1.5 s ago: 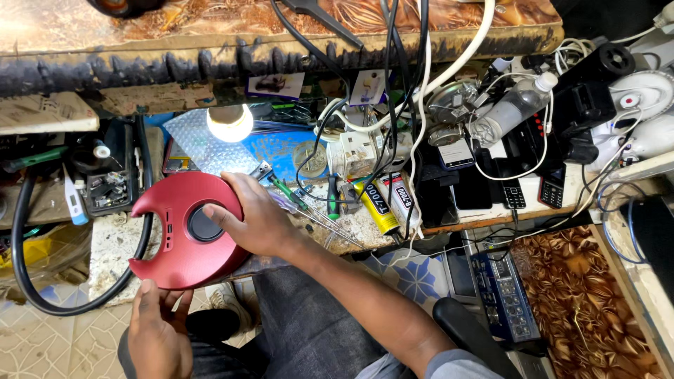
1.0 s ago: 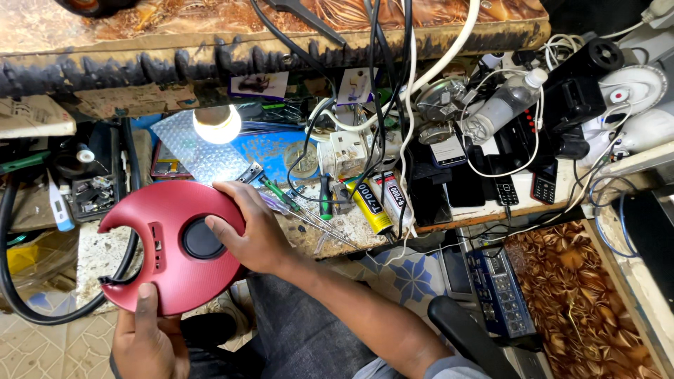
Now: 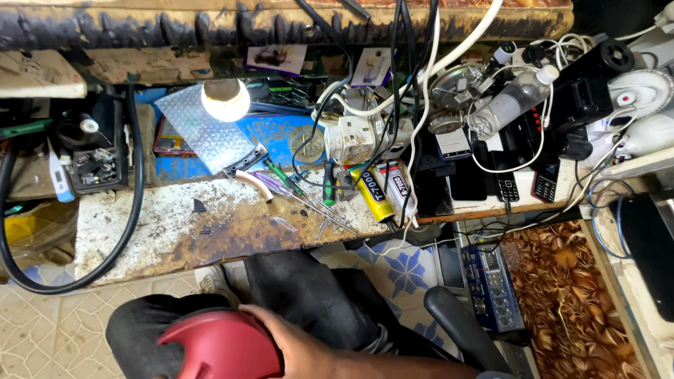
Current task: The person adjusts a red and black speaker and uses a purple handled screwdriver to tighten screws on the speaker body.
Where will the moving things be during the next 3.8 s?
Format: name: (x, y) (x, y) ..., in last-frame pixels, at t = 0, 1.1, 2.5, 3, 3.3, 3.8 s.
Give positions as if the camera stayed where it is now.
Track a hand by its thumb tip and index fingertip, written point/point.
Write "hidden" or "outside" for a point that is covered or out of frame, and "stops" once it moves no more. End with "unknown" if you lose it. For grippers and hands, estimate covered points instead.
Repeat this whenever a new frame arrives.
red and black round speaker: (223, 350) (242, 358) (268, 348) (255, 348) stops
left hand: (310, 356)/(310, 332) outside/(209, 362) (211, 348)/(220, 338) (210, 315)/(219, 303) (203, 331)/(202, 325) (188, 350)/(227, 319)
right hand: outside/(243, 303) (267, 369)/(265, 296) (289, 359)/(293, 280) (476, 279)/(470, 257) (513, 239)/(507, 230) (514, 227)/(513, 220)

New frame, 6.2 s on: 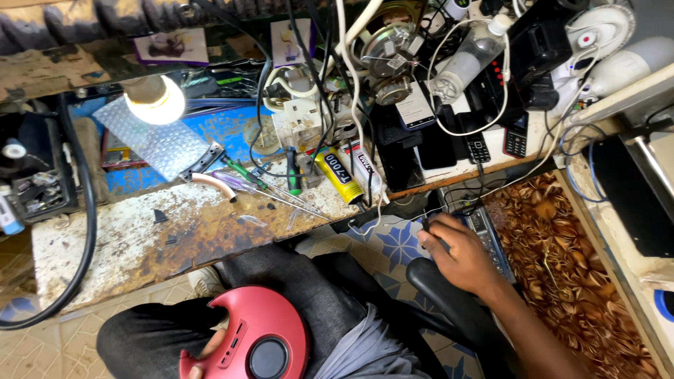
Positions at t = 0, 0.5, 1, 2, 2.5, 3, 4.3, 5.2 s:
red and black round speaker: (253, 337) (252, 337) (242, 346) (216, 351) (217, 347) (219, 346) (235, 336) (219, 347)
left hand: (210, 325)/(185, 352) (187, 335)/(216, 326) outside/(195, 357) (162, 378)/(188, 349) outside/(189, 333) outside/(179, 340) outside/(181, 347) outside/(166, 367)
right hand: (425, 236)/(435, 251) (382, 259)/(380, 260) (276, 356)/(278, 292) (234, 332)/(235, 277) (241, 323)/(237, 271) (244, 319)/(238, 270) (271, 300)/(268, 267) (244, 319)/(247, 275)

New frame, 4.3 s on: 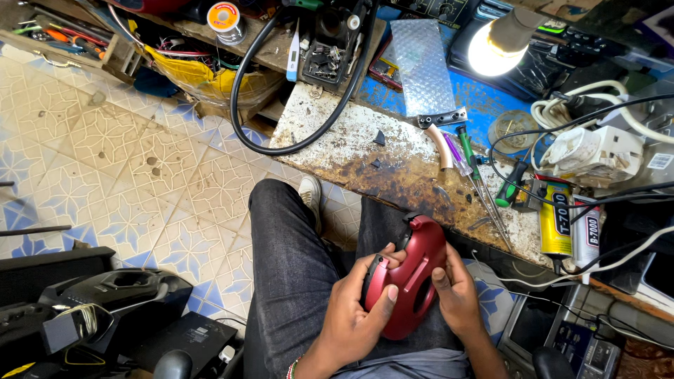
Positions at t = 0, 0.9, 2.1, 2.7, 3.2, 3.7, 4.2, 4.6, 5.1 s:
red and black round speaker: (406, 279) (398, 279) (404, 283) (405, 319) (406, 302) (405, 298) (399, 295) (385, 311) (389, 329)
left hand: (395, 288)/(394, 260) (361, 273)/(359, 261) (361, 275)/(365, 265) (395, 316)/(389, 314) (387, 282)/(364, 299) (374, 274)/(369, 298) (361, 276)/(345, 314) (365, 353)/(374, 265) outside/(385, 293)
right hand: (438, 272)/(434, 239) (429, 275)/(436, 238) (435, 281)/(445, 237) (423, 310)/(417, 251) (450, 270)/(434, 241) (456, 277)/(442, 236) (449, 298)/(440, 245) (414, 356)/(422, 267) (407, 377)/(413, 290)

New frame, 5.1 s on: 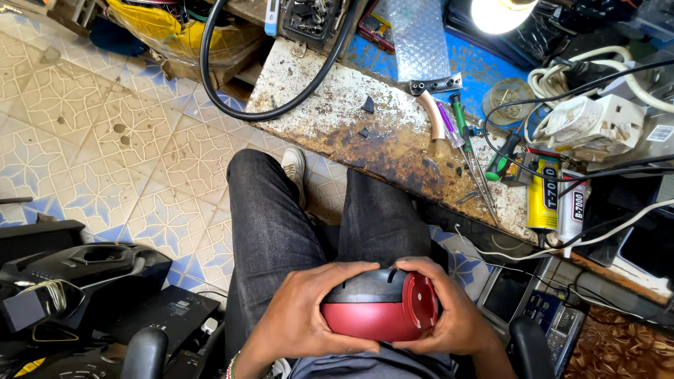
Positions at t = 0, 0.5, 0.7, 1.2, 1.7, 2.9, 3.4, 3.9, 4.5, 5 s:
red and black round speaker: (377, 304) (377, 292) (376, 290) (394, 271) (366, 250) (368, 260) (368, 258) (383, 253) (376, 252) (378, 277)
left hand: (377, 356)/(375, 268) (379, 342)/(372, 258) (381, 342)/(368, 259) (312, 256)/(327, 226) (299, 279)/(320, 260) (332, 250)/(355, 223) (365, 287)/(348, 223) (365, 271)/(358, 224) (379, 280)/(345, 222) (336, 295)/(332, 223)
right hand: (393, 350)/(402, 264) (386, 337)/(401, 251) (395, 332)/(405, 244) (431, 336)/(445, 250) (392, 300)/(400, 301) (349, 324)/(383, 230) (350, 320)/(384, 230) (361, 324)/(401, 231) (355, 315)/(400, 232) (449, 270)/(433, 228)

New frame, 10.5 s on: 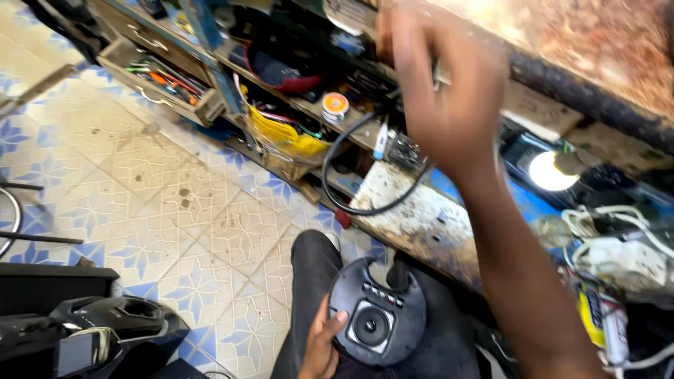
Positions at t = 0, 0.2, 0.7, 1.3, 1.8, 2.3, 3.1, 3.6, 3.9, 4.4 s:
red and black round speaker: (377, 313) (386, 318) (438, 338) (448, 346) (463, 356) (481, 364) (469, 351) (436, 360) (428, 364) (432, 360)
left hand: (346, 316)/(343, 291) (353, 319)/(349, 290) (403, 347)/(393, 305) (451, 361)/(424, 301) (464, 362)/(440, 318) outside/(462, 339) outside/(446, 307) (436, 350)/(416, 303) (419, 340)/(427, 321) (413, 327)/(430, 319)
right hand: (411, 30)/outside (472, 290)/(459, 279) (490, 337)/(483, 305) (494, 337)/(477, 303) (508, 352)/(483, 307) outside/(508, 318) (510, 342)/(477, 311) outside/(443, 331) outside/(447, 334) outside/(449, 325)

